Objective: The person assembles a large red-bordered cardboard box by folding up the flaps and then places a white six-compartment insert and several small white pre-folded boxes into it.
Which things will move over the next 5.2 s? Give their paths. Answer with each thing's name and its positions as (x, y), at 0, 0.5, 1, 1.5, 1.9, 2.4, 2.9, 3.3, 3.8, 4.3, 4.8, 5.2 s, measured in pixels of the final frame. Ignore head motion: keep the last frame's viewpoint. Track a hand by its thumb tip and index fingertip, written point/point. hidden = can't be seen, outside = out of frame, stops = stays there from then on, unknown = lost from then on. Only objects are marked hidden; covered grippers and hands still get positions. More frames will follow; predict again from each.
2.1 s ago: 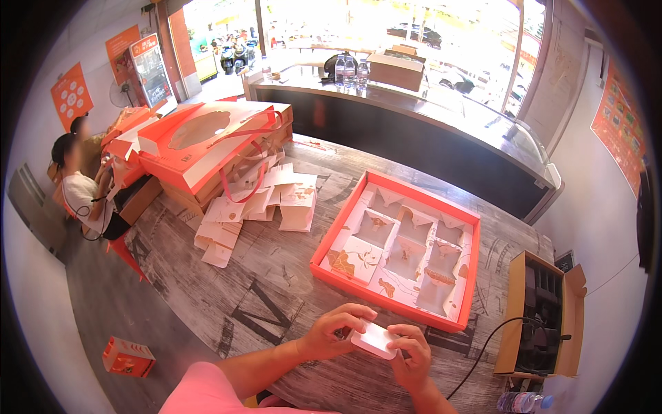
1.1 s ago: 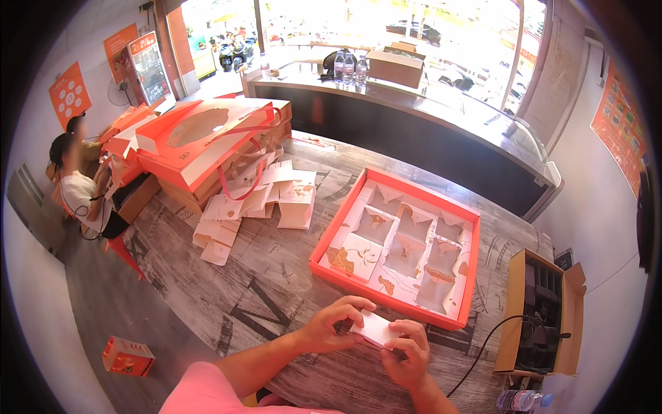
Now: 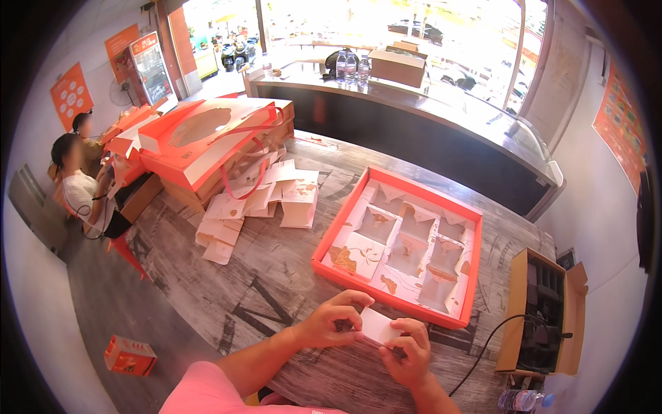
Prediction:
small white box with gold leaf print: (379, 327) (372, 325) (377, 327) (375, 317) (377, 247) (379, 217) (382, 223) stops
small white box with gold oval print: (227, 207) (227, 207) (227, 207) (227, 207) (227, 207) (227, 207) (227, 207) (227, 207) (227, 207) (227, 207) (247, 210) (244, 219)
left hand: (362, 337)/(357, 329) (356, 322)/(355, 304) (360, 349)/(365, 325) (354, 338)/(355, 312) (351, 267)/(353, 235) (361, 227)/(376, 205) (372, 241)/(382, 214) (373, 240)/(380, 214) (368, 236)/(378, 222) (311, 225)/(308, 214) (229, 215)/(223, 203) (227, 233)/(223, 210)
right hand: (381, 347)/(390, 344) (378, 348)/(400, 309) (375, 351)/(402, 310) (386, 338)/(405, 309) (385, 334)/(401, 310) (383, 333)/(396, 311) (384, 333)/(396, 312) (384, 333)/(396, 312) (385, 334)/(397, 313) (391, 333)/(396, 325) (386, 338)/(396, 333) (386, 337)/(394, 329)

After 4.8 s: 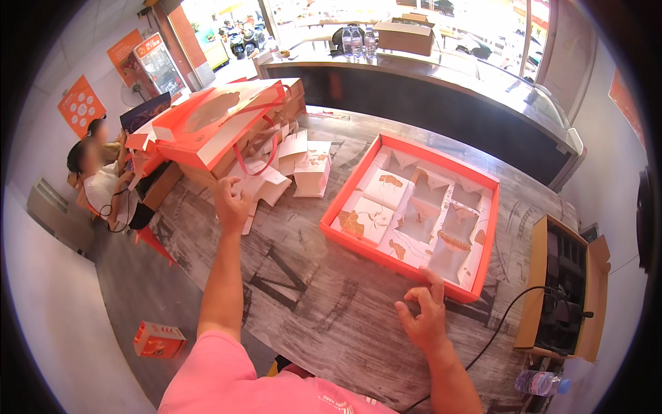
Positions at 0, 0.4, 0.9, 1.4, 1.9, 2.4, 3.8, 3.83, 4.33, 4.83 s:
small white box with gold oval print: (263, 184) (262, 194) (268, 199) (319, 199) (402, 294) (385, 311) (369, 323) (369, 323) (370, 317) (390, 322)
left hand: (245, 190)/(238, 180) (245, 208)/(239, 187) (257, 214)/(267, 182) (312, 235)/(289, 189) (390, 312)/(388, 264) (380, 300)/(385, 286) (382, 297)/(388, 282) (382, 297)/(388, 282) (376, 286)/(384, 281) (376, 299)/(391, 283)
right hand: (400, 305)/(410, 300) (400, 305)/(408, 296) (399, 305)/(406, 295) (395, 307)/(409, 288) (407, 310)/(434, 281) (399, 315)/(413, 292) (400, 313)/(405, 307) (399, 313)/(404, 307) (390, 317)/(400, 300) (415, 300)/(414, 291)

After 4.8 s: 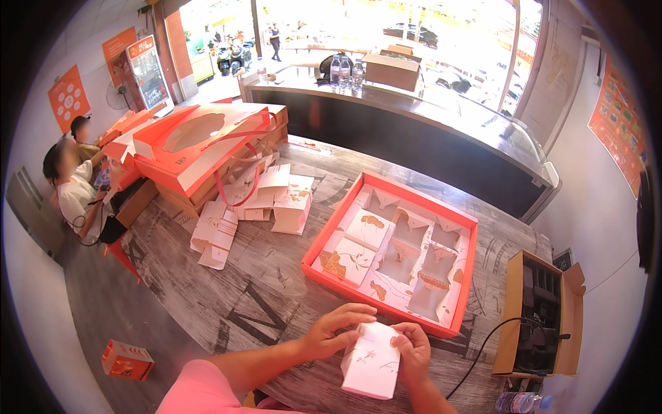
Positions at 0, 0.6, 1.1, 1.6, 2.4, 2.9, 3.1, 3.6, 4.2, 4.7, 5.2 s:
small white box with gold oval print: (372, 359) (371, 333) (374, 340) (373, 338) (375, 334) (374, 334) (375, 329) (379, 334) (375, 325) (371, 326) (384, 324)
left hand: (359, 338)/(373, 323) (360, 331)/(367, 320) (362, 343)/(369, 331) (357, 342)/(367, 332) (358, 346)/(358, 339) (357, 346)/(356, 337) (357, 343)/(356, 332) (359, 364)/(366, 320) (340, 311)/(352, 318) (341, 310)/(347, 308) (359, 348)/(354, 319)
right hand: (396, 337)/(394, 328) (393, 341)/(395, 327) (384, 348)/(389, 337) (378, 355)/(387, 340) (377, 353)/(387, 344) (375, 356)/(384, 344) (377, 353)/(384, 339) (389, 348)/(400, 323) (379, 355)/(399, 318) (374, 354)/(396, 321) (368, 352)/(392, 324)

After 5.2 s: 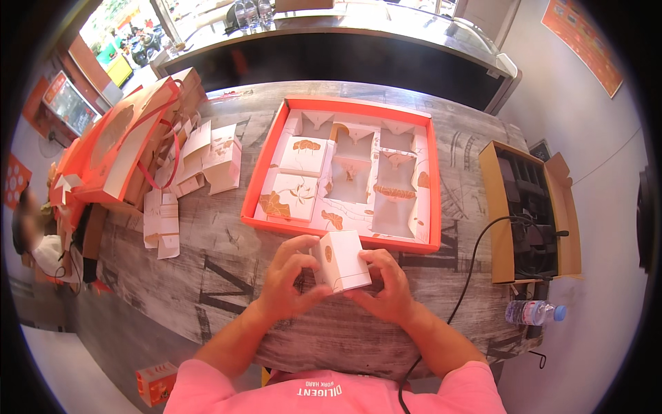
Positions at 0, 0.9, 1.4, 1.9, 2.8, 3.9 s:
small white box with gold oval print: (342, 261) (285, 148) (316, 121) (311, 130) (307, 135) (300, 137)
left hand: (332, 291)/(315, 261) (272, 192)/(255, 156) (302, 135)/(309, 110) (296, 144)/(309, 121) (300, 159)/(308, 138) (178, 228)/(143, 211)
right hand: (346, 291)/(360, 254) (351, 280)/(355, 256) (347, 278)/(351, 264) (348, 278)/(352, 265) (350, 284)/(352, 268) (349, 284)/(351, 275)

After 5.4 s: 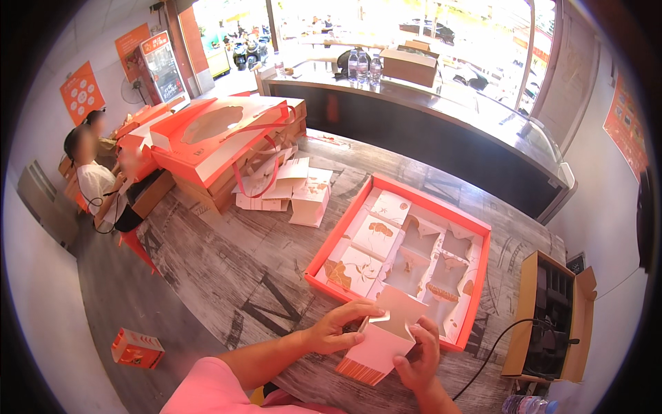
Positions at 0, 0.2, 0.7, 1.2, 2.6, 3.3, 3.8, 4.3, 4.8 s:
small white box with gold striped flap: (382, 337) (376, 344) (371, 351) (366, 354) (369, 360) (369, 360) (374, 362) (378, 365) (385, 354)
left hand: (364, 339)/(381, 313) (365, 338)/(371, 327) (363, 331)/(368, 309) (366, 330)/(374, 323) (363, 336)/(376, 335) (359, 337)/(372, 335) (371, 344)/(378, 334) (370, 350)/(383, 330) (364, 360)/(382, 322)
right hand: (389, 357)/(410, 329) (385, 359)/(405, 335) (380, 359)/(406, 335) (372, 363)/(395, 337) (387, 351)/(391, 335) (386, 352)/(389, 337) (393, 349)/(400, 335) (400, 347)/(404, 335) (417, 366)/(413, 323)

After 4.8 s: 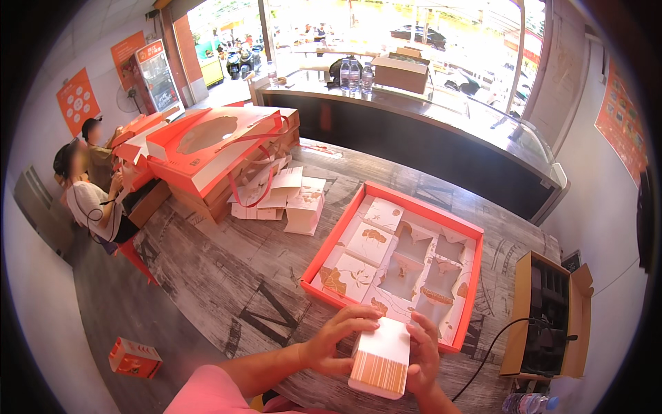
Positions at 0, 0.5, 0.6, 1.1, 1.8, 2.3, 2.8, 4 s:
small white box with gold striped flap: (381, 357) (365, 359) (366, 359) (373, 344) (374, 343) (370, 350) (371, 349) (375, 341)
red-bordered box with white compartment insert: (398, 265) (398, 265) (398, 265) (401, 257) (402, 250) stops
left hand: (361, 364)/(377, 327) (360, 359)/(371, 343) (361, 360)/(372, 346) (363, 336)/(369, 324) (363, 335)/(372, 322) (359, 344)/(369, 335) (358, 348)/(371, 336) (360, 349)/(354, 336)
right hand: (413, 368)/(408, 326) (377, 362)/(380, 349) (378, 360)/(380, 349) (383, 348)/(390, 338) (384, 351)/(391, 340) (390, 352)/(388, 344) (386, 357)/(384, 350) (381, 362)/(384, 355)

